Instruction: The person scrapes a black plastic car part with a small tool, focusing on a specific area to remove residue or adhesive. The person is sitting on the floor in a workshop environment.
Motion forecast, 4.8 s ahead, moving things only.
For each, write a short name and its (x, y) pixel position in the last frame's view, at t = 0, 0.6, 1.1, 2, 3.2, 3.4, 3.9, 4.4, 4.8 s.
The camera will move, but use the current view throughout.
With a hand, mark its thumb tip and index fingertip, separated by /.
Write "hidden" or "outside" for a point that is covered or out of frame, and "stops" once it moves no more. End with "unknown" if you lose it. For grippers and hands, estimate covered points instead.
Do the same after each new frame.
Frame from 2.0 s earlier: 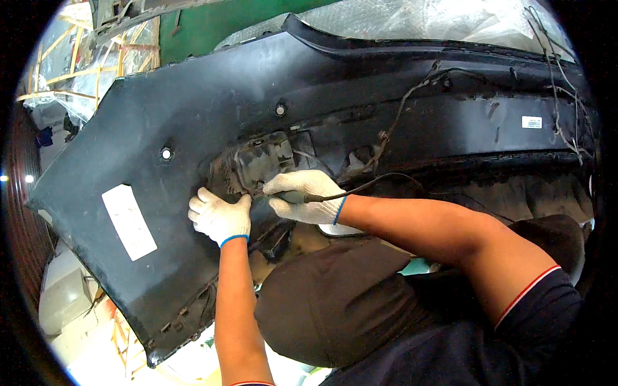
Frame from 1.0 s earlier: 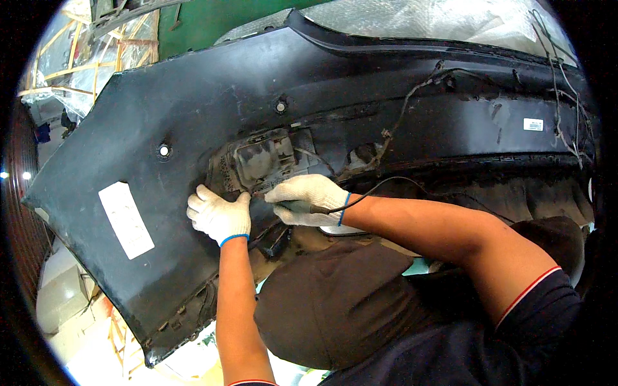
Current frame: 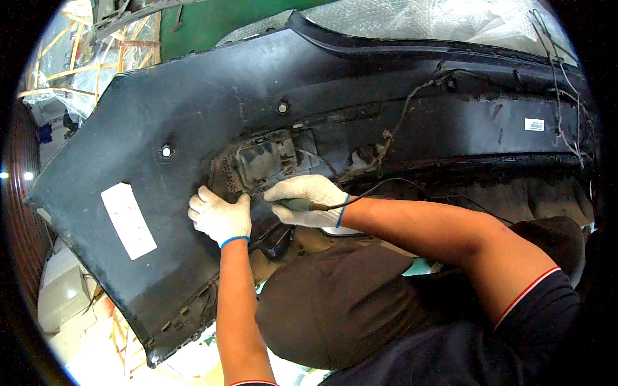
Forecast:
right hand: (275, 208)/(267, 201) (282, 215)/(272, 205) (281, 214)/(272, 205) (281, 216)/(270, 210) (286, 217)/(273, 211) (288, 215)/(276, 212) (272, 211)/(272, 205) (282, 212)/(270, 209) (285, 216)/(271, 211)

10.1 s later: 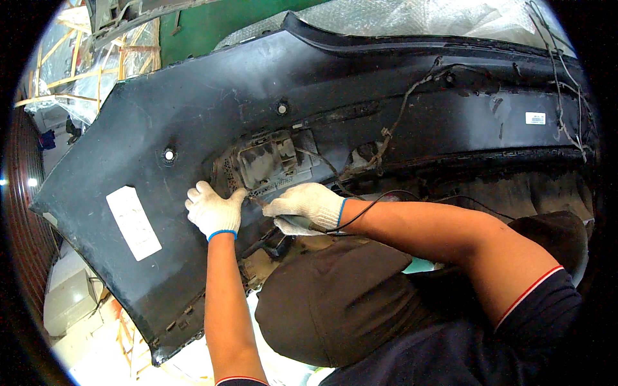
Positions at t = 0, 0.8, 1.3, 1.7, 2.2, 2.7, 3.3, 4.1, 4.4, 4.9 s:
corded soldering iron with dark green handle: (292, 219) (297, 225) (301, 220) (302, 222) (304, 223) (308, 218) (307, 222) (310, 217) stops
left hand: (241, 192)/(206, 190) (241, 194)/(205, 188) (242, 194)/(204, 188) (251, 199)/(210, 192) (252, 198)/(210, 191) (254, 198)/(207, 189) (256, 198)/(203, 184) stops
right hand: (272, 218)/(276, 223) (293, 227)/(277, 219) (296, 219)/(278, 216) (297, 221)/(283, 218) (303, 225)/(285, 219) (303, 222)/(288, 214) (305, 220)/(291, 215) stops

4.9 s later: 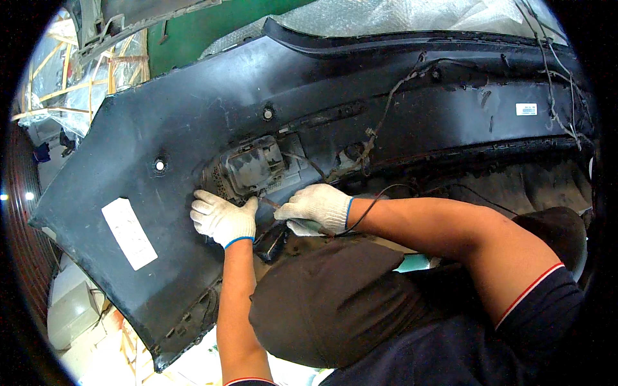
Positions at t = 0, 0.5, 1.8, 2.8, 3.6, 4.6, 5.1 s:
corded soldering iron with dark green handle: (301, 222) (303, 220) (301, 221) (303, 210) stops

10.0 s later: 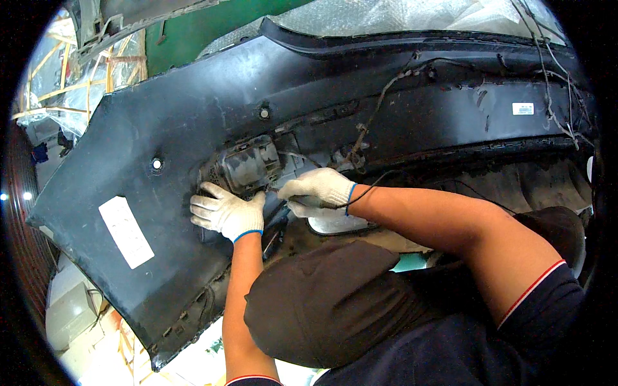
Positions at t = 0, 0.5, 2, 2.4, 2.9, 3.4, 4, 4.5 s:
corded soldering iron with dark green handle: (304, 200) (305, 182) (305, 206) stops
right hand: (293, 206)/(283, 198) (291, 191)/(284, 181) (296, 212)/(285, 199) (294, 211)/(285, 198) (295, 213)/(287, 201) (300, 211)/(290, 200) stops

